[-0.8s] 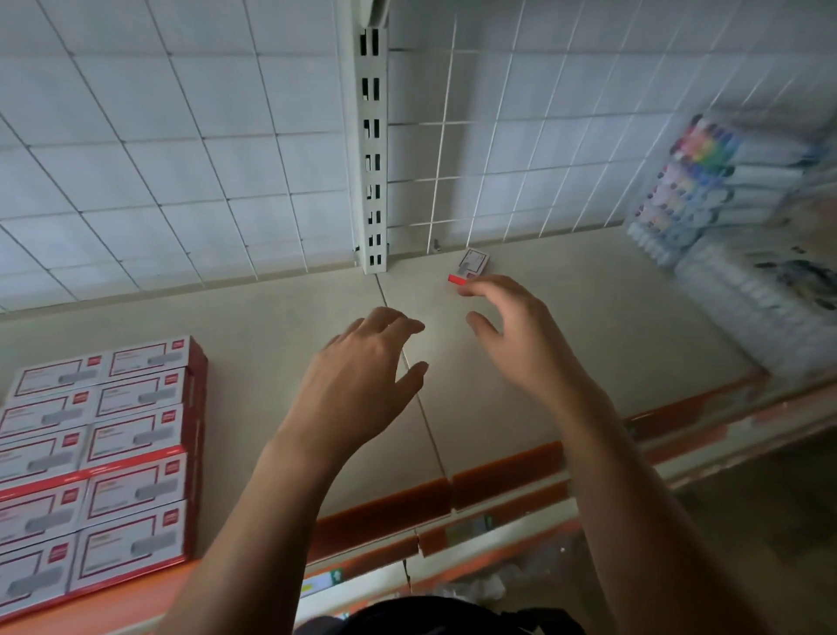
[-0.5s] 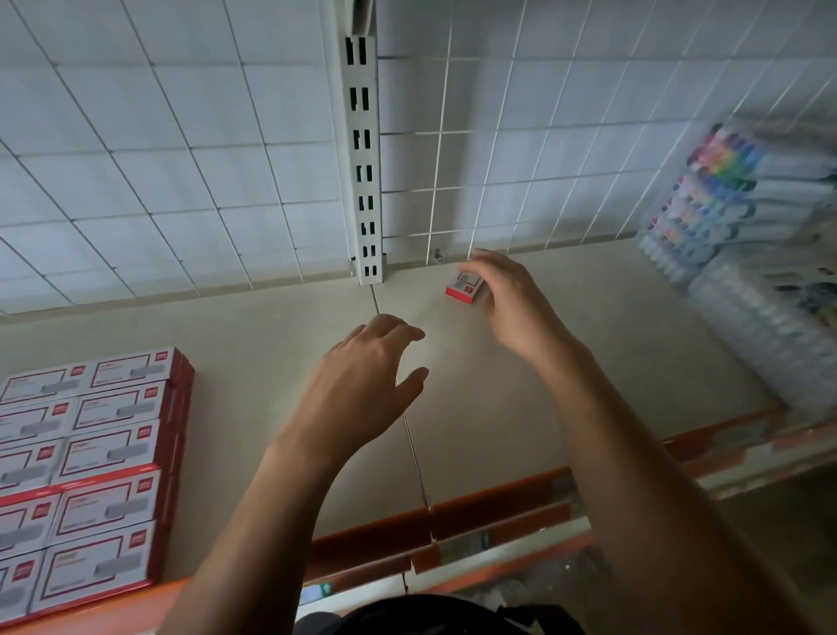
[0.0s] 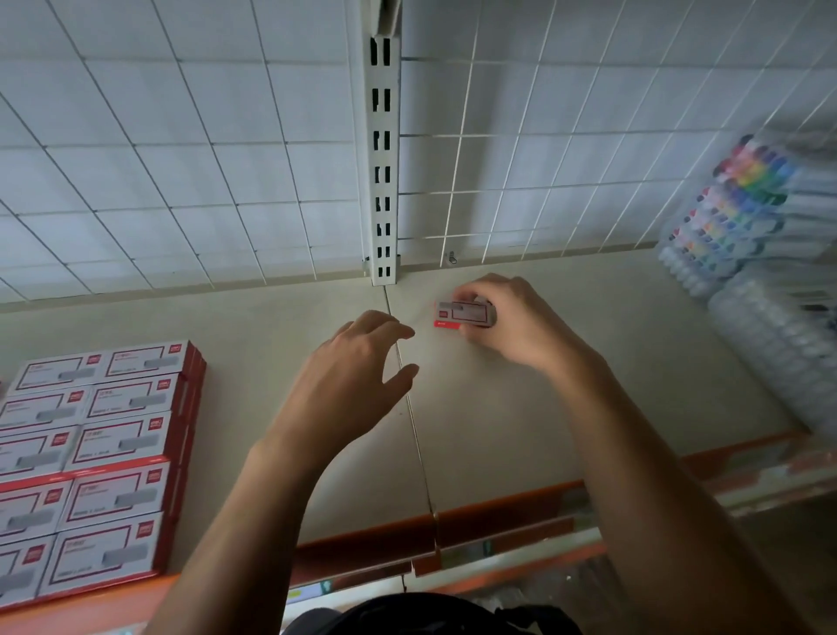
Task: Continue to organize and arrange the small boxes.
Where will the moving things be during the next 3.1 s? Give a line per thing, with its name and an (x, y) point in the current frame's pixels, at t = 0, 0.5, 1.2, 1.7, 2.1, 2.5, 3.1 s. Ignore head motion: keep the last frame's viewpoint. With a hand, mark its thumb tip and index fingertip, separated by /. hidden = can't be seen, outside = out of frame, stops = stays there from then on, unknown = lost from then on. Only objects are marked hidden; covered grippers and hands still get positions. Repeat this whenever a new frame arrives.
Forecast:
small red and white staple box: (464, 314) (296, 371) outside outside outside outside (68, 512)
left hand: (416, 363)/(414, 327) (268, 413)/(255, 335) outside outside outside outside (21, 563)/(18, 506)
right hand: (466, 330)/(457, 299) (308, 392)/(295, 334) outside outside outside/(21, 474) (33, 563)/(32, 506) (120, 525)/(115, 486)

